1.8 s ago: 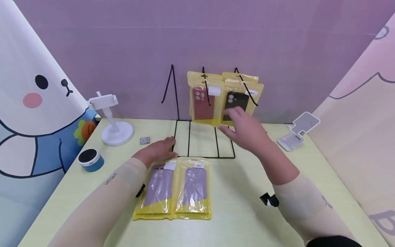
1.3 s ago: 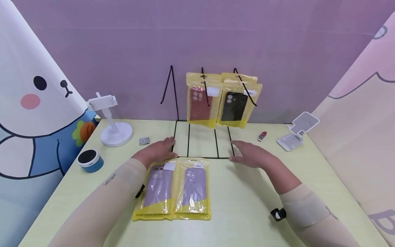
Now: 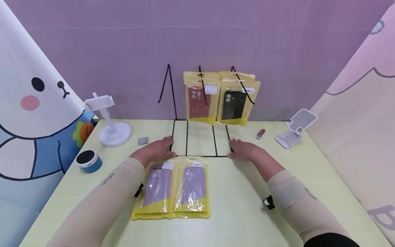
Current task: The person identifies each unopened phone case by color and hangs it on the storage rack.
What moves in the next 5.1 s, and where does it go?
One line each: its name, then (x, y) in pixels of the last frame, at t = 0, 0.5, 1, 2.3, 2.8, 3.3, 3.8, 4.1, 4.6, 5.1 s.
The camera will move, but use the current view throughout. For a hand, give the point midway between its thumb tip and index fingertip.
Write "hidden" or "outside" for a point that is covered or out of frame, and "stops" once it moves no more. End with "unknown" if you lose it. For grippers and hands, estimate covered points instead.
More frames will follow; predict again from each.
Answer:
purple phone case in yellow pouch: (192, 187) (192, 187) (192, 187) (193, 186) (195, 181) (187, 142) (170, 130) (167, 122) (165, 121) (166, 114)
left hand: (173, 146) (173, 145) (180, 160) (187, 155) (188, 151) (175, 130) (155, 107) (152, 103) (151, 99) (152, 89)

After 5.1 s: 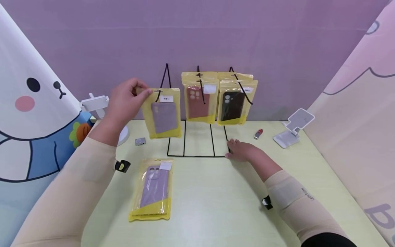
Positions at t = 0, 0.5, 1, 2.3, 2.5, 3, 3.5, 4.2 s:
purple phone case in yellow pouch: (162, 114) (165, 103) (166, 98) stops
left hand: (148, 90) (150, 81) (150, 75) (145, 75) (142, 82) (147, 114) (153, 151) (149, 162)

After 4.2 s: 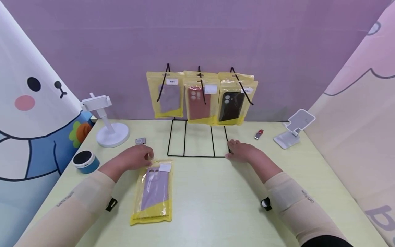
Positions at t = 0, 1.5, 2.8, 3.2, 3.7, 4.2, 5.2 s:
purple phone case in yellow pouch: (154, 191) (162, 170) (162, 124) (160, 125) (164, 115) (166, 108) hidden
left hand: (150, 162) (152, 143) (147, 105) (148, 100) (151, 92) (151, 85) unknown

